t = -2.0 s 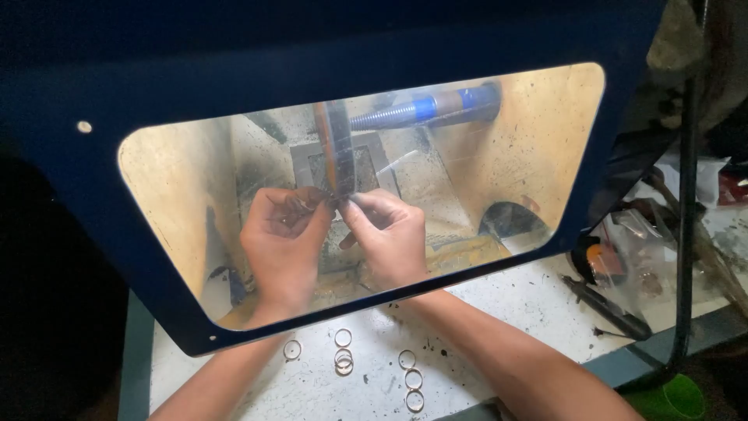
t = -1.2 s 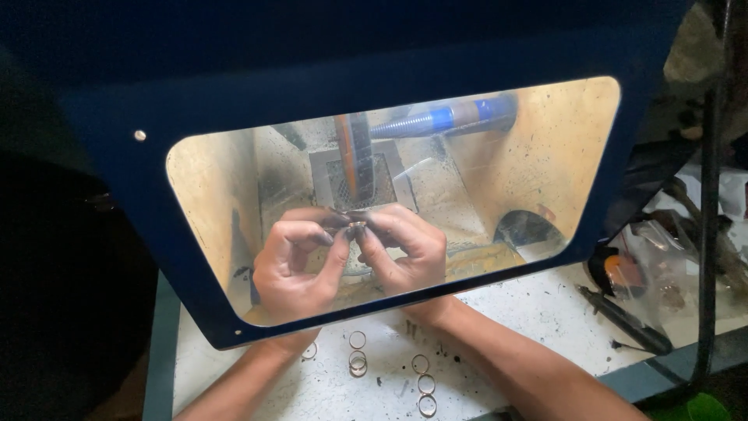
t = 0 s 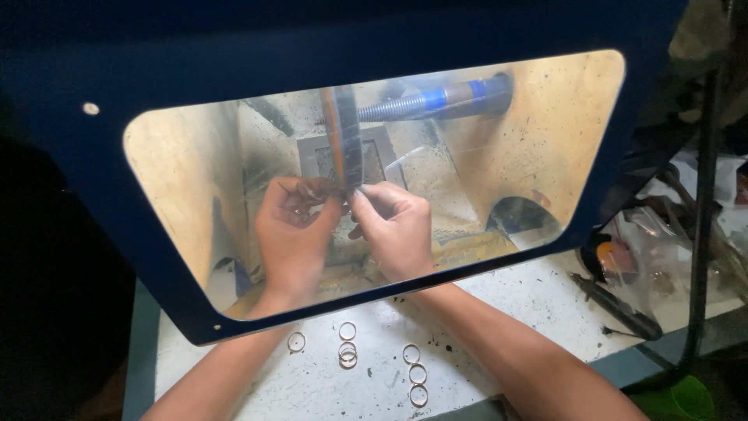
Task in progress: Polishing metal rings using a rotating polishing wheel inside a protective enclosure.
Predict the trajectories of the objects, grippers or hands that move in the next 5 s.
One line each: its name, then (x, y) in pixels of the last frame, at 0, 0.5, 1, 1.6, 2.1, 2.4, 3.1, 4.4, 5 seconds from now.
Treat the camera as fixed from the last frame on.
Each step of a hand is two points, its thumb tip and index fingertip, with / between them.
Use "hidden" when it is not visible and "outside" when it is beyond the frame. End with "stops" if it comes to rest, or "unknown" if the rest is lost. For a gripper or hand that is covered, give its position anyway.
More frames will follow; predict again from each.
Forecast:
left hand: (334, 198)/(309, 201) (332, 194)/(308, 204) (330, 196)/(309, 205) (327, 199)/(310, 204) (342, 209)/(326, 198) (343, 212)/(339, 198) (339, 196)/(343, 192) (333, 201)/(334, 193) (345, 211)/(340, 206)

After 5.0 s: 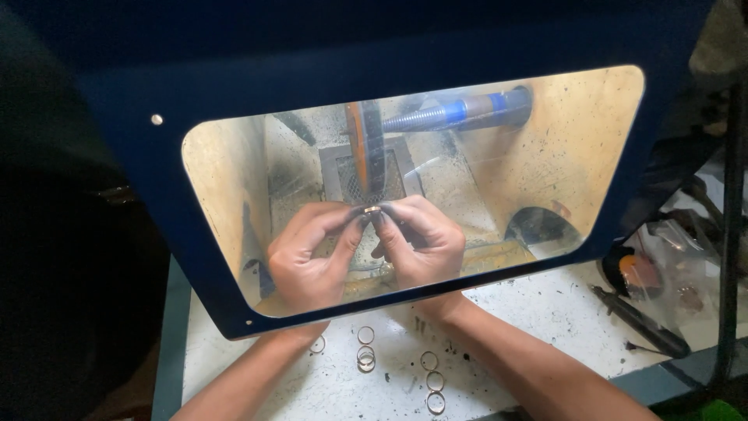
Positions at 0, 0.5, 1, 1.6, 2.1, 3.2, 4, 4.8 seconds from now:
left hand: (369, 216)/(365, 211) (371, 217)/(367, 210) (361, 204)/(357, 195) (360, 205)/(355, 196) (367, 217)/(360, 211) (366, 212)/(344, 196) (370, 200)/(334, 198) (351, 202)/(316, 206)
right hand: (374, 212)/(367, 206) (379, 213)/(368, 207) (367, 208)/(360, 206) (368, 207)/(361, 196) (372, 212)/(361, 204) (375, 208)/(369, 201) (381, 203)/(375, 194) (361, 202)/(354, 199)

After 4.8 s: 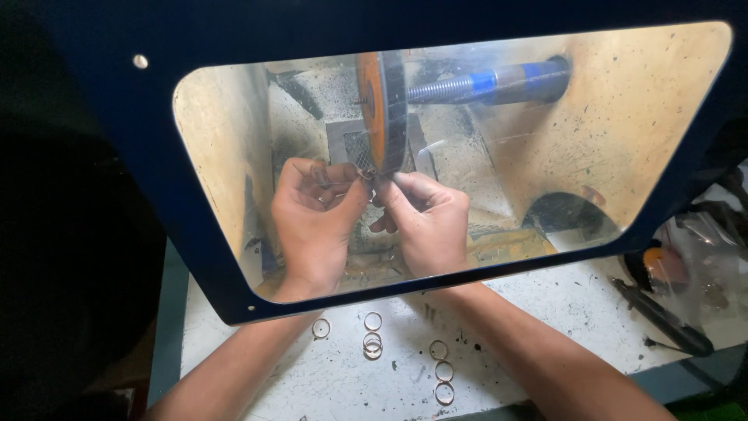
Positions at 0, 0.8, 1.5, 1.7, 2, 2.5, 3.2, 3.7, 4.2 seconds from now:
small metal ring: (373, 187) (392, 191) (382, 184) (382, 183) (381, 182) (386, 189) (382, 191) (377, 186) (377, 184)
left hand: (364, 180)/(326, 183) (386, 196)/(346, 203) (375, 180)/(339, 184) (372, 185)/(339, 189) (368, 183)/(335, 193) (374, 195)/(339, 223) (372, 189)/(333, 188) (377, 182)/(342, 182) (376, 184)/(340, 185)
right hand: (376, 181)/(368, 177) (397, 190)/(389, 183) (389, 184)/(385, 170) (391, 185)/(387, 172) (384, 183)/(379, 173) (388, 195)/(393, 182) (379, 203)/(388, 198) (377, 190)/(386, 180) (377, 186)/(386, 180)

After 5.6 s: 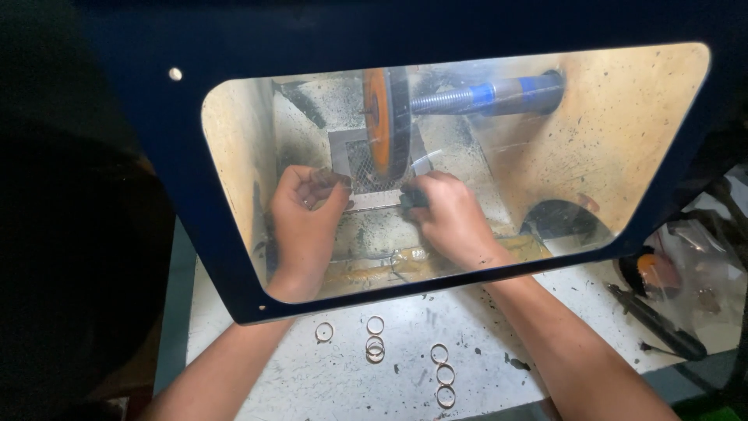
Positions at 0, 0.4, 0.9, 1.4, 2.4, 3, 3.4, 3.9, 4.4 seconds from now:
small metal ring: (346, 185) (348, 184) (348, 185) (372, 203) (384, 200) (391, 200) (390, 192) (385, 190) (378, 187)
green polishing compound block: (414, 198) (385, 202) (401, 193) (412, 211) (418, 209) (418, 209) hidden hidden hidden
left hand: (345, 185)/(328, 180) (343, 185)/(329, 181) (340, 186)/(325, 179) (368, 200)/(348, 192) (379, 202)/(369, 188) (383, 205)/(380, 192) (378, 197)/(379, 188) (378, 185)/(382, 181) (371, 188)/(374, 182)
right hand: (413, 213)/(406, 190) (375, 198)/(408, 171) (398, 189)/(432, 167) (387, 212)/(392, 194) (389, 202)/(388, 197) (393, 200)/(395, 194) (390, 197)/(392, 186) (385, 187)/(383, 183) (378, 186)/(378, 185)

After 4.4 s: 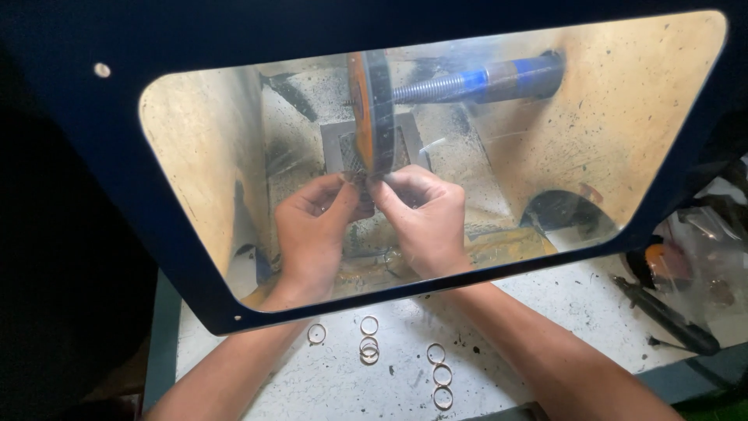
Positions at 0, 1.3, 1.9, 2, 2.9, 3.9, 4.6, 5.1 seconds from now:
left hand: (358, 184)/(362, 177) (360, 181)/(365, 176) (359, 194)/(350, 185) (361, 191)/(349, 178) (361, 181)/(335, 170) (360, 184)/(329, 179) stops
right hand: (364, 181)/(364, 181) (369, 179)/(376, 181) (371, 188)/(367, 190) (371, 188)/(367, 192) (380, 185)/(372, 182) (380, 184)/(375, 177) (378, 186)/(371, 180) (371, 183)/(366, 179)

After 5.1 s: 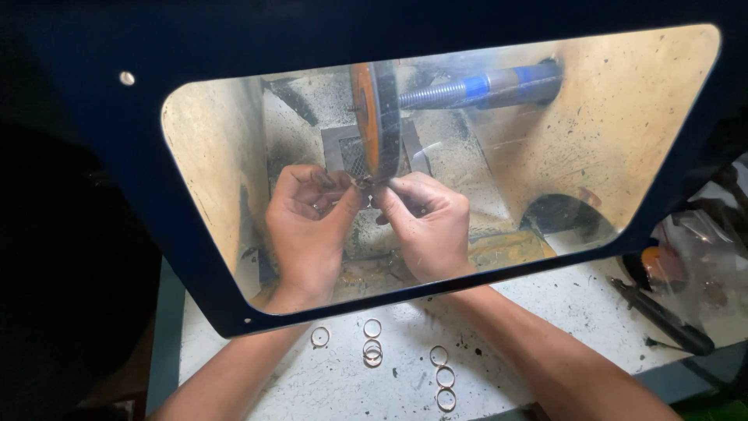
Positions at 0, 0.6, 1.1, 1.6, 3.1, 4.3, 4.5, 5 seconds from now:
small metal ring: (368, 192) (385, 206) (386, 206) (375, 188) (376, 192) (374, 191) (379, 193) (380, 197)
left hand: (358, 188)/(329, 183) (380, 213)/(362, 195) (376, 215)/(369, 200) (370, 195)/(367, 187) (369, 191)/(371, 185) (369, 197)/(362, 189) (368, 200)/(361, 191) (375, 201)/(356, 183)
right hand: (374, 186)/(370, 182) (390, 197)/(379, 200) (388, 198)/(378, 200) (384, 192)/(380, 187) (382, 190)/(380, 183) (383, 192)/(376, 186) stops

